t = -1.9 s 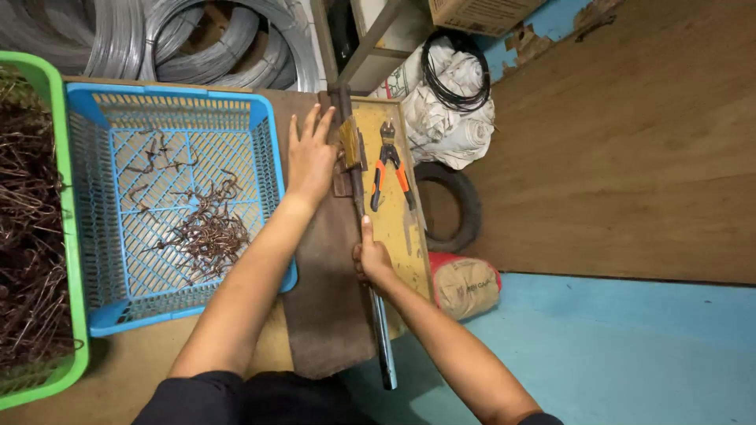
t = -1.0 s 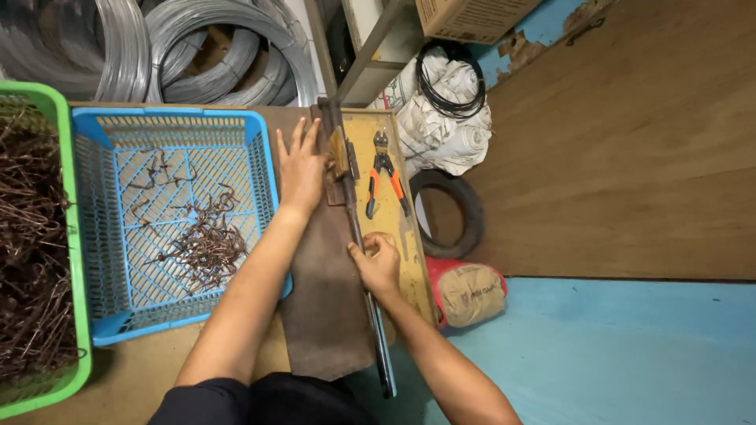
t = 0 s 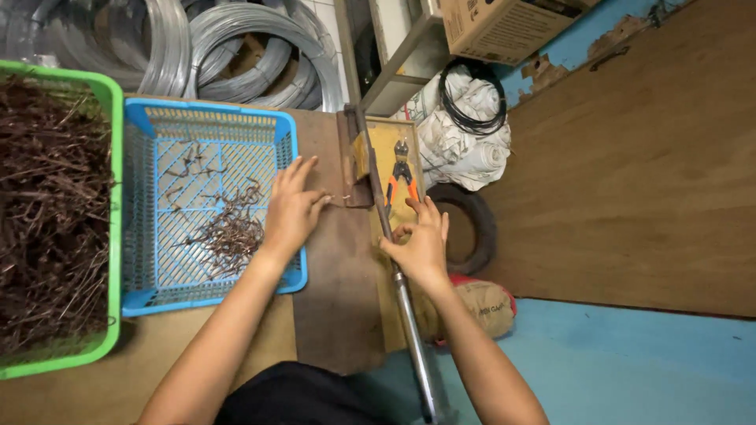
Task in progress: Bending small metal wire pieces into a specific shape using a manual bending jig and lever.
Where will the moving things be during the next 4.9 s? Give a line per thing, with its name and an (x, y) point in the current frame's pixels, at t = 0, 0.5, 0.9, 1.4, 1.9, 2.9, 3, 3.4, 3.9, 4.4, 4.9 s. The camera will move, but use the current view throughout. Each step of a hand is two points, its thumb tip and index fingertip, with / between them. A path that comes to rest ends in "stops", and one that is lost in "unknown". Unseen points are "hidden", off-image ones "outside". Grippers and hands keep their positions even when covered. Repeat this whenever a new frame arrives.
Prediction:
long metal bending lever: (396, 267) (376, 269) (373, 273) (373, 273) (373, 273) (373, 273) (373, 273) (373, 273) (377, 272) (403, 260) (399, 259)
small copper wire piece: (339, 198) (308, 209) (281, 228) hidden hidden hidden hidden hidden hidden hidden hidden
small copper wire piece: hidden hidden hidden hidden hidden (282, 238) (287, 242) (324, 240) (331, 188) (338, 171) (348, 175)
left hand: (331, 200)/(328, 196) (301, 206)/(300, 209) (276, 230)/(275, 226) (201, 247)/(205, 238) (211, 241)/(207, 236) (194, 246)/(193, 232) (238, 258)/(230, 239) (307, 244)/(311, 239) (315, 192)/(316, 188) (328, 174)/(325, 172) (347, 174)/(342, 173)
right hand: (382, 242)/(395, 244) (364, 245)/(378, 243) (295, 222)/(301, 218) (145, 241)/(139, 237) (26, 272)/(37, 265) (297, 230)/(295, 235) (305, 234)/(303, 240) (346, 233)/(341, 238) (362, 252)/(379, 252) (387, 238)/(404, 244) (385, 238)/(399, 244)

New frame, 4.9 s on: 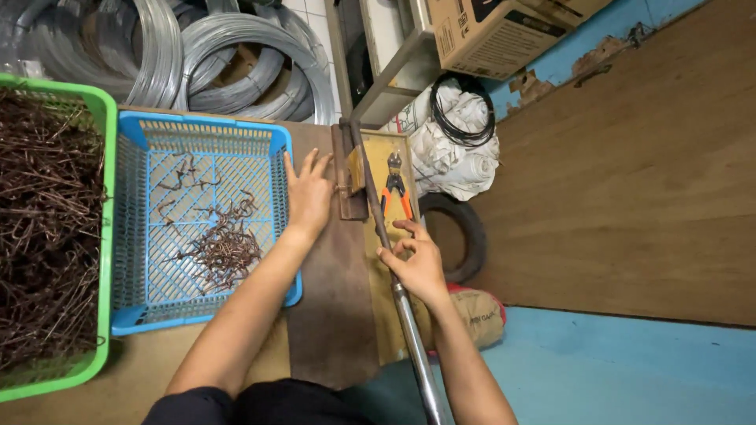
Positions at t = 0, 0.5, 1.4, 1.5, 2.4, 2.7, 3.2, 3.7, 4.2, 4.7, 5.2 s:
long metal bending lever: (393, 274) (386, 281) (376, 289) (376, 286) (371, 286) (372, 283) (371, 278) (371, 280) (372, 281) (373, 289) (400, 276)
small copper wire piece: (341, 188) (341, 181) (347, 185) (347, 185) (351, 183) (350, 183) (350, 183) (351, 183) (351, 185) (348, 187) (348, 205)
left hand: (341, 187)/(336, 186) (341, 184)/(336, 184) (349, 183)/(345, 182) (349, 182)/(345, 181) (353, 182)/(349, 181) (352, 184)/(348, 178) (352, 181)/(348, 184) (351, 182)/(347, 179) (352, 182)/(345, 177) (348, 179)/(345, 174) (346, 208)/(346, 202)
right hand: (379, 253)/(393, 259) (372, 258)/(384, 264) (363, 260)/(375, 272) (363, 257)/(366, 274) (373, 235)/(364, 279) (371, 236)/(361, 279) (369, 238)/(358, 278) (368, 240)/(357, 280) (368, 241)/(356, 281) (362, 263)/(376, 264) (379, 245)/(392, 246)

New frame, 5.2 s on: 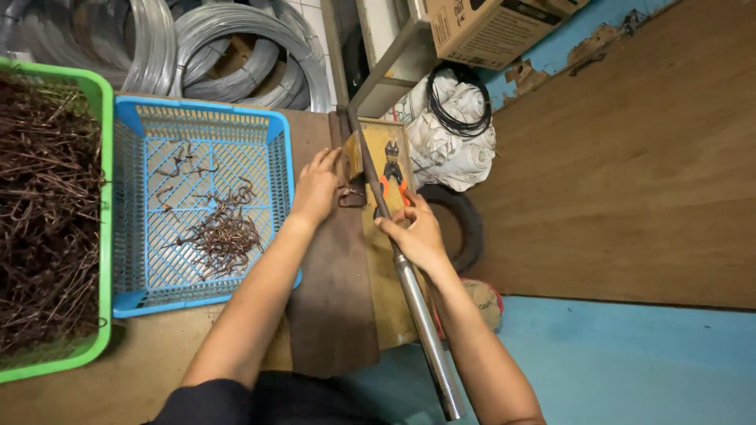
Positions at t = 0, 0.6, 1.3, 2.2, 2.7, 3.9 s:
long metal bending lever: (398, 255) (368, 272) (354, 287) (354, 287) (354, 287) (396, 267)
small copper wire piece: (346, 190) (238, 227) hidden hidden hidden hidden
small copper wire piece: hidden hidden hidden (36, 277) (210, 251) (333, 178)
left hand: (344, 193)/(343, 187) (248, 222)/(246, 216) outside outside (188, 274)/(188, 266) (322, 177)/(320, 174)
right hand: (377, 225)/(390, 227) (358, 247)/(370, 246) (85, 303)/(84, 297) (39, 267)/(50, 266) (238, 233)/(242, 239) (390, 256)/(397, 261)

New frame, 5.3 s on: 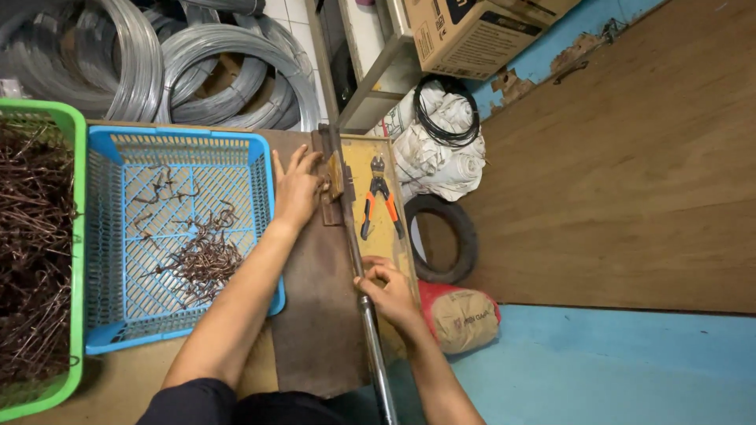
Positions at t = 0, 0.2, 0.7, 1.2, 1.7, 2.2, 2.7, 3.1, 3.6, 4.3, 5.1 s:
right hand: (357, 281)/(365, 287) (356, 283)/(363, 291) (365, 250)/(344, 286) (358, 247)/(348, 290) (354, 253)/(343, 293) (354, 253)/(342, 294) (353, 253)/(342, 292) (352, 253)/(341, 292) (353, 253)/(344, 294) (355, 254)/(345, 292) (345, 268)/(359, 268)

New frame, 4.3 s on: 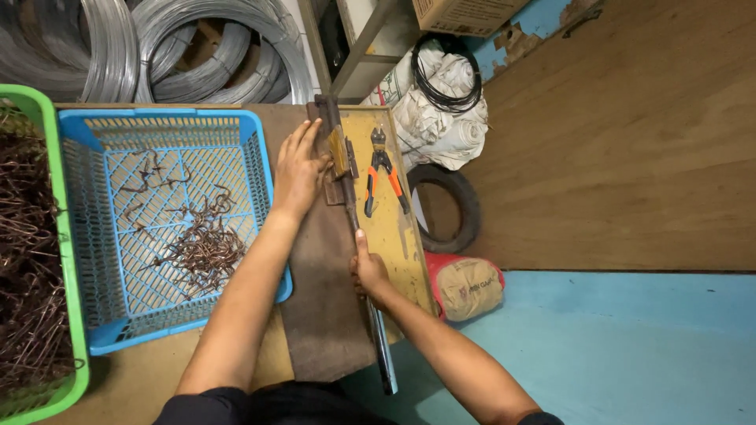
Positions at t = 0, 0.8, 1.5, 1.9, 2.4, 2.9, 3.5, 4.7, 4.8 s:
long metal bending lever: (364, 267) (364, 271) (386, 273) (372, 278) (332, 312) stops
small copper wire piece: (330, 163) (330, 167) (325, 183) (330, 211) hidden hidden hidden hidden hidden
left hand: (334, 165)/(333, 159) (332, 166)/(331, 161) (326, 190)/(321, 178) (318, 219)/(317, 214) (230, 275)/(229, 271) (168, 272)/(170, 261) (108, 284)/(110, 278) (35, 371)/(24, 366) outside
right hand: (357, 235)/(349, 274) (348, 250)/(363, 249) (361, 235)/(373, 236) (355, 248)/(366, 248) (271, 263)/(280, 230) (74, 306)/(62, 303) outside outside outside

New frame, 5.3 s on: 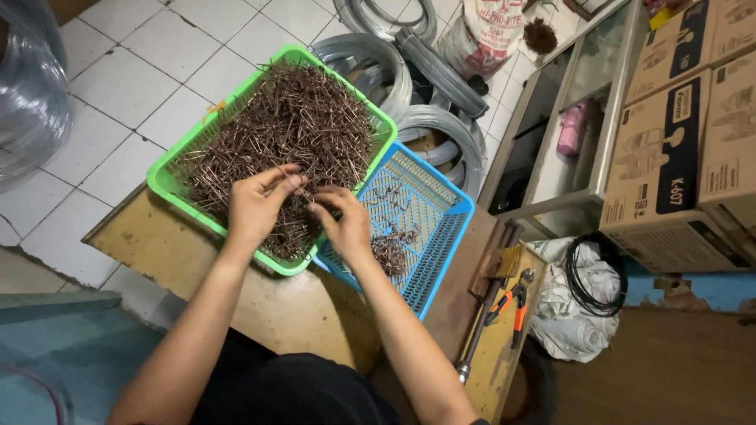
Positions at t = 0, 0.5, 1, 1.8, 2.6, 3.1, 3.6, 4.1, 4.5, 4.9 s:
long metal bending lever: (467, 358) (467, 358) (467, 358) (477, 360) (511, 367) (503, 366) (482, 363) (485, 363) (490, 360) (480, 358)
small copper wire piece: (306, 195) (345, 204) (386, 233) (475, 260) (483, 267) (492, 265) (493, 270) (494, 270) stops
left hand: (298, 181)/(295, 166) (295, 189)/(290, 165) (376, 230)/(378, 204) (470, 260)/(473, 257) (476, 259)/(475, 257) (487, 262)/(481, 258) (494, 272)/(493, 267) stops
right hand: (308, 206)/(313, 195) (348, 203)/(350, 197) (398, 237)/(394, 233) (479, 322)/(491, 330) (505, 336)/(512, 349) (497, 338)/(504, 351) (478, 335)/(489, 351) (503, 334)/(458, 342) (507, 323)/(481, 353) (494, 325)/(465, 351)

